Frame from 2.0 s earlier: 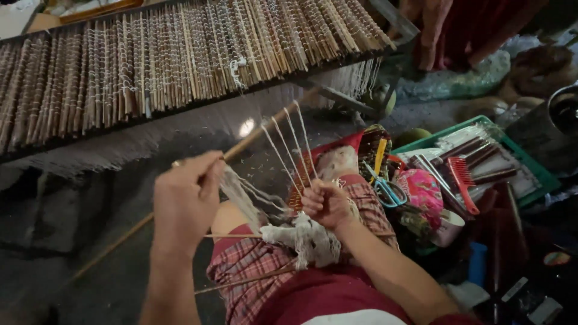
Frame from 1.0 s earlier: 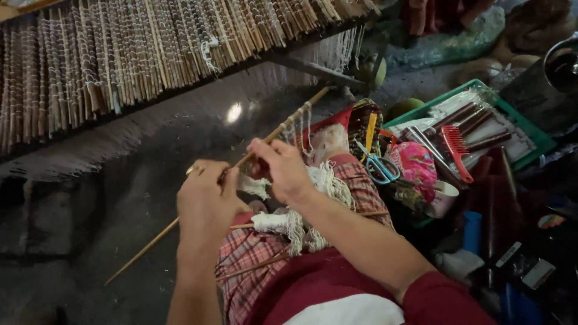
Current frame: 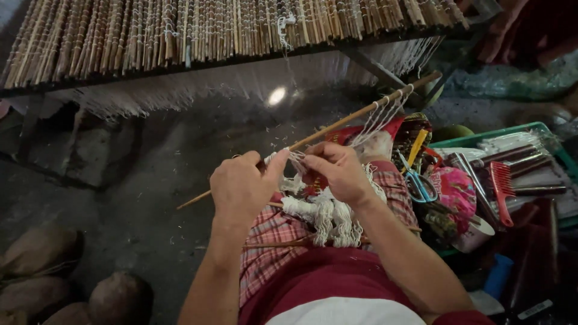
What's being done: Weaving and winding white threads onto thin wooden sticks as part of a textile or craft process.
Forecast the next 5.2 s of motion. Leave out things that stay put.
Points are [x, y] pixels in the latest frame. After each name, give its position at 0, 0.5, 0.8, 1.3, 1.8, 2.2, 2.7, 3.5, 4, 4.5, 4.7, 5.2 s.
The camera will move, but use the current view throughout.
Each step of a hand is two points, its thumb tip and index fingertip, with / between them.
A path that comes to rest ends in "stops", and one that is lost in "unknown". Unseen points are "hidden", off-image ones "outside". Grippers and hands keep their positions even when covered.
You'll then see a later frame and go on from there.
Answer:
thin wooden stick with hanging white threads: [307, 141] [310, 144] [310, 146] [309, 146] [309, 145] [309, 145] [301, 147] [297, 146] [302, 147] [318, 152] [314, 149] [302, 135]
small bunch of white threads: [291, 172] [289, 176] [288, 177] [287, 178] [288, 181] [289, 180] [276, 176] [279, 177] [283, 178] [293, 181] [292, 182] [278, 174]
left hand: [282, 154]/[265, 172] [288, 156]/[266, 173] [290, 157]/[267, 175] [285, 157]/[267, 174] [283, 155]/[268, 170] [291, 157]/[264, 174] [281, 163]/[262, 176] [282, 160]/[259, 176] [284, 160]/[264, 178] [298, 165]/[276, 185] [294, 162]/[271, 182] [281, 150]/[257, 166]
right hand: [304, 160]/[303, 157] [303, 162]/[304, 166] [313, 154]/[316, 152] [315, 151]/[316, 153] [303, 159]/[303, 157] [310, 151]/[311, 160] [327, 143]/[324, 150] [336, 140]/[331, 142] [350, 132]/[342, 139] [350, 153]/[346, 161] [362, 145]/[362, 152] [370, 150]/[366, 156]

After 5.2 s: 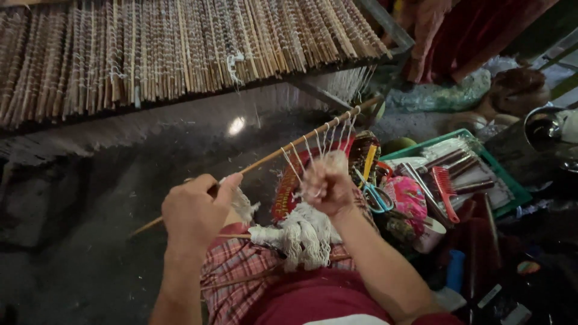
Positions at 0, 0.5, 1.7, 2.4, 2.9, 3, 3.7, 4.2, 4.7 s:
thin wooden stick with hanging white threads: [260, 162] [254, 126] [308, 144] [308, 143] [308, 144] [308, 146] [309, 146] [309, 146] [305, 142]
small bunch of white threads: [240, 202] [240, 174] [264, 194] [263, 196] [260, 196] [260, 197] [260, 200] [258, 201] [252, 207]
left hand: [240, 178]/[218, 197] [229, 144]/[214, 162] [256, 176]/[242, 188] [256, 179]/[238, 195] [258, 179]/[237, 196] [260, 180]/[237, 197] [260, 181]/[237, 201] [264, 182]/[236, 200] [255, 176]/[234, 202]
right hand: [325, 169]/[323, 175] [300, 178]/[300, 183] [269, 180]/[266, 173] [281, 169]/[280, 168] [275, 177]/[271, 178] [273, 176]/[269, 178] [277, 174]/[277, 177] [279, 173]/[281, 165] [276, 176]/[274, 175]

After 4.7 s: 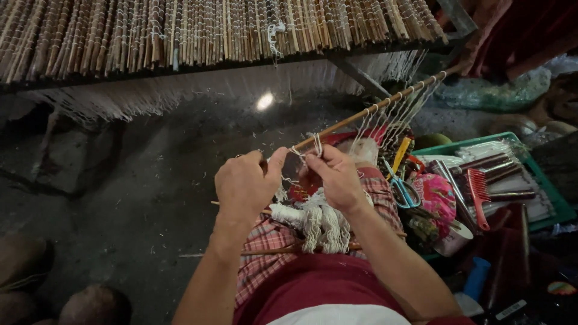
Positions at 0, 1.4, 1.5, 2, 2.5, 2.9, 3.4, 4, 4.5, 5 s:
thin wooden stick with hanging white threads: [343, 124] [345, 131] [344, 129] [338, 126] [348, 130] [363, 133] [371, 129] [362, 107] [367, 73] [371, 117]
small bunch of white threads: [281, 183] [290, 186] [288, 188] [281, 188] [280, 185] [286, 185] [292, 190] [282, 170] [279, 142] [298, 176]
left hand: [288, 153]/[263, 176] [289, 159]/[269, 176] [288, 159]/[270, 176] [274, 163]/[267, 172] [285, 160]/[266, 174] [293, 163]/[272, 177] [294, 160]/[274, 174] [285, 144]/[254, 158] [289, 112]/[257, 135] [299, 146]/[272, 160]
right hand: [308, 156]/[306, 155] [302, 166]/[302, 160] [304, 160]/[305, 157] [317, 153]/[313, 150] [335, 141]/[330, 146] [334, 151]/[335, 153] [362, 147]/[361, 153] [356, 156]/[353, 162] [330, 167]/[331, 172] [317, 128]/[321, 144]

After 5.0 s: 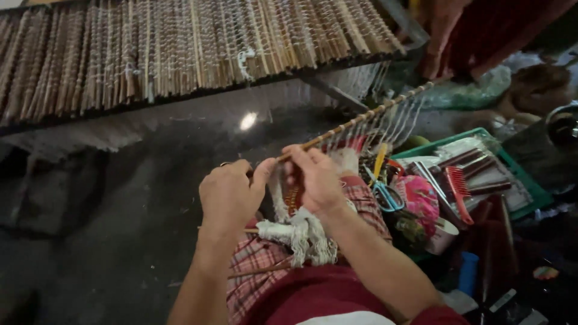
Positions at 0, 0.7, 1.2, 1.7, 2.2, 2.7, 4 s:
thin wooden stick with hanging white threads: [339, 130] [346, 128] [349, 130] [342, 135] [350, 130] [350, 129] [327, 110]
small bunch of white threads: [277, 192] [283, 186] [277, 185] [280, 188] [278, 192] [278, 191] [267, 182]
left hand: [274, 164]/[251, 179] [267, 169]/[262, 185] [267, 171]/[264, 187] [271, 171]/[258, 187] [269, 171]/[261, 188] [274, 171]/[255, 186] [244, 160]/[242, 177]
right hand: [290, 144]/[296, 159] [295, 168]/[295, 165] [278, 178]/[282, 173] [291, 169]/[288, 171] [286, 173]/[285, 181] [282, 174]/[284, 178] [300, 205]/[301, 208]

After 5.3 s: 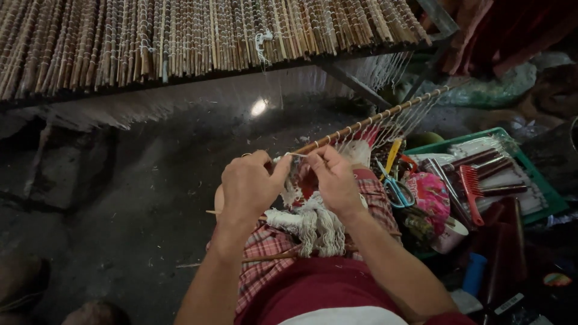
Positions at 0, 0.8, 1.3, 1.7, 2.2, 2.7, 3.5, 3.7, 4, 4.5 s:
thin wooden stick with hanging white threads: [359, 125] [359, 101] [357, 102] [348, 96] [357, 107] [363, 110] [340, 119] [341, 116] [329, 126] [329, 131]
small bunch of white threads: [290, 185] [276, 175] [270, 174] [261, 169] [277, 178] [274, 175] [263, 179] [253, 174] [247, 175] [232, 166]
left hand: [284, 157]/[271, 171] [267, 147]/[259, 159] [255, 149]/[251, 159] [251, 144]/[245, 152] [266, 146]/[258, 159] [272, 147]/[263, 159] [255, 150]/[246, 158] [243, 149]/[235, 164] [234, 156]/[229, 167] [228, 146]/[223, 147]
right hand: [311, 153]/[304, 162] [304, 207]/[308, 204] [321, 145]/[323, 130] [314, 198]/[316, 196] [291, 173]/[286, 131] [309, 157]/[317, 118] [442, 90]/[445, 79] [468, 78]/[466, 62] [439, 104]/[432, 81] [478, 138]/[442, 117]

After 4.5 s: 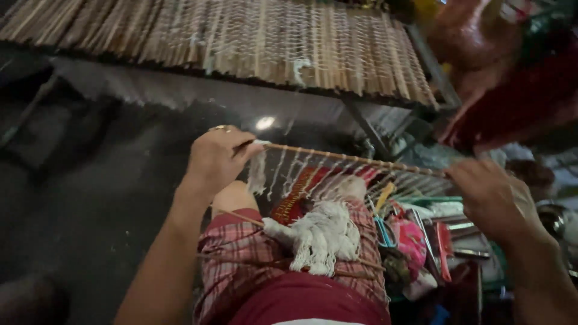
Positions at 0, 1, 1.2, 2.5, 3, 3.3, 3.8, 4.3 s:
thin wooden stick with hanging white threads: [352, 159] [357, 159] [365, 163] hidden hidden hidden [449, 55] [426, 63]
small bunch of white threads: [257, 168] [251, 156] [255, 167] hidden hidden hidden hidden hidden
left hand: [259, 149]/[253, 149] [252, 139]/[250, 134] [256, 139]/[257, 136] [287, 196]/[281, 204] [287, 196]/[282, 202] [287, 198]/[281, 205] stops
right hand: [473, 196]/[447, 172] [482, 209]/[461, 186] [488, 214]/[467, 183] [550, 20]/[552, 24] unknown

